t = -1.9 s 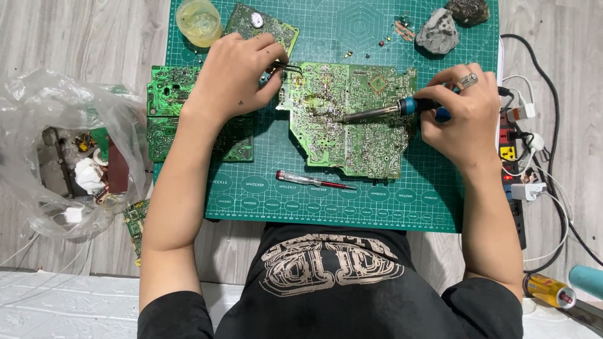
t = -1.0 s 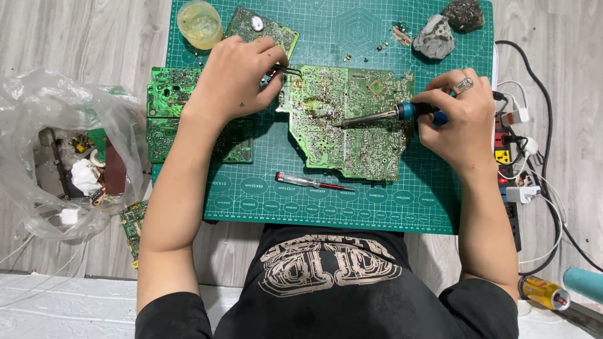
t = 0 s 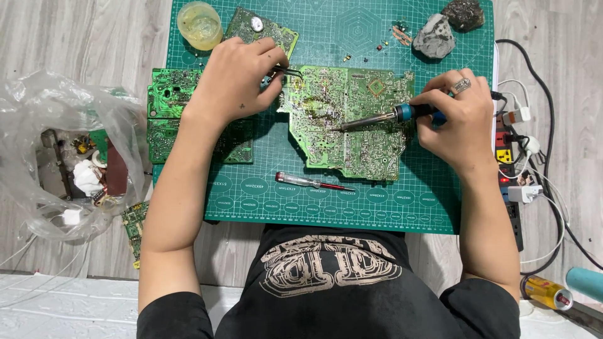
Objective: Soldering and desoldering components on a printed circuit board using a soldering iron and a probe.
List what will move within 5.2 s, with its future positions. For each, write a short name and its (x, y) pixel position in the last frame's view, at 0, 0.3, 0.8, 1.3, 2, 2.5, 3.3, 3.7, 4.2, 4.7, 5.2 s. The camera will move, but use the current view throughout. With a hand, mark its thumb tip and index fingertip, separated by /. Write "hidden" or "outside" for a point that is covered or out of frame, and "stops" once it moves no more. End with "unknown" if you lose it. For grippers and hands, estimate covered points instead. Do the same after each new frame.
teal and black soldering iron: (408, 112) (409, 111) (411, 111) (412, 109) (412, 109) (413, 108) (464, 60) (473, 58) stops
curved metal tweezers: (277, 70) (277, 70) (276, 71) (276, 69) (275, 69) (275, 69) (275, 70) (273, 65) (273, 55) (272, 61) (273, 63)
left hand: (277, 72)/(277, 64) (278, 72)/(278, 63) (277, 73)/(277, 63) (277, 72)/(277, 62) (276, 73)/(277, 63) (275, 72)/(276, 63) (276, 72)/(275, 62) (272, 67)/(272, 55) (270, 59)/(272, 47) (275, 64)/(271, 56) (277, 66)/(273, 57)
right hand: (424, 112)/(415, 103) (425, 113)/(416, 103) (427, 114)/(417, 102) (430, 112)/(419, 100) (430, 111)/(419, 100) (430, 108)/(420, 98) (467, 84)/(474, 58) (425, 193)/(428, 199) (425, 266)/(430, 254) (408, 259)/(418, 244) (404, 254)/(415, 241)

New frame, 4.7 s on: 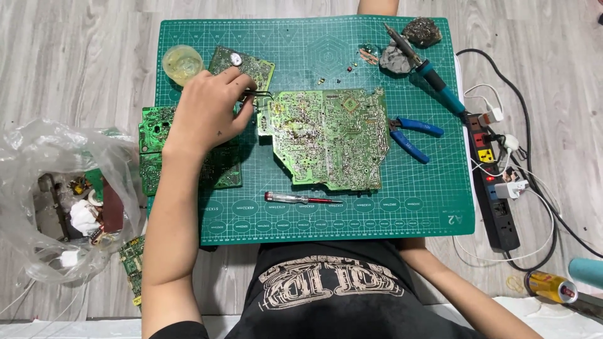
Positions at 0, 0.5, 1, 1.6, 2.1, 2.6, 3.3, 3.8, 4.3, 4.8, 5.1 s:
curved metal tweezers: (248, 93) (249, 94) (250, 95) (257, 90) (259, 92) (258, 92) (256, 89) (256, 90) (260, 94) (257, 94) (252, 99)
black smartphone: hidden hidden (575, 203) (531, 146) (540, 147) (546, 146) (546, 151) (539, 157) (567, 129) (486, 96) (450, 86)
left hand: (251, 95)/(246, 88) (252, 97)/(248, 90) (249, 96)/(250, 85) (253, 97)/(257, 83) (254, 98)/(259, 85) (253, 97)/(258, 87) (251, 96)/(253, 86) (252, 95)/(253, 86) (256, 98)/(260, 88) (253, 100)/(254, 89) (249, 102)/(250, 94)
right hand: (405, 267)/(413, 251) (400, 261)/(410, 247) (553, 212)/(546, 191) (581, 168)/(541, 129) (597, 161)/(559, 128) (597, 156)/(565, 129) (597, 162)/(565, 134) (571, 159)/(552, 144) (576, 182)/(573, 110) (483, 145)/(480, 77) (448, 124)/(439, 73)

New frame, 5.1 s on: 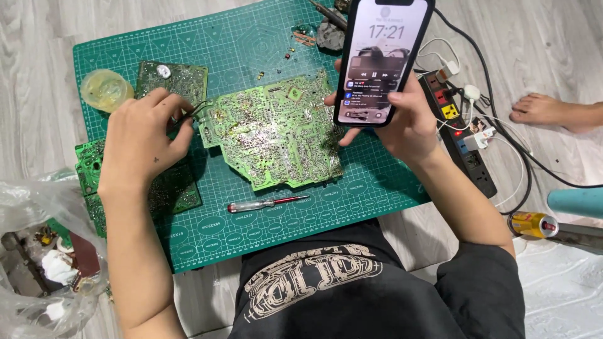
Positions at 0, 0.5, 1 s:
curved metal tweezers: (187, 115) (193, 126) (199, 138)
black smartphone: (383, 58) (367, 59) (361, 63)
left hand: (186, 120)/(183, 110) (186, 137)/(189, 121) (190, 146)/(194, 130)
right hand: (389, 101)/(370, 46) (368, 91)/(350, 44) (367, 97)/(347, 49)

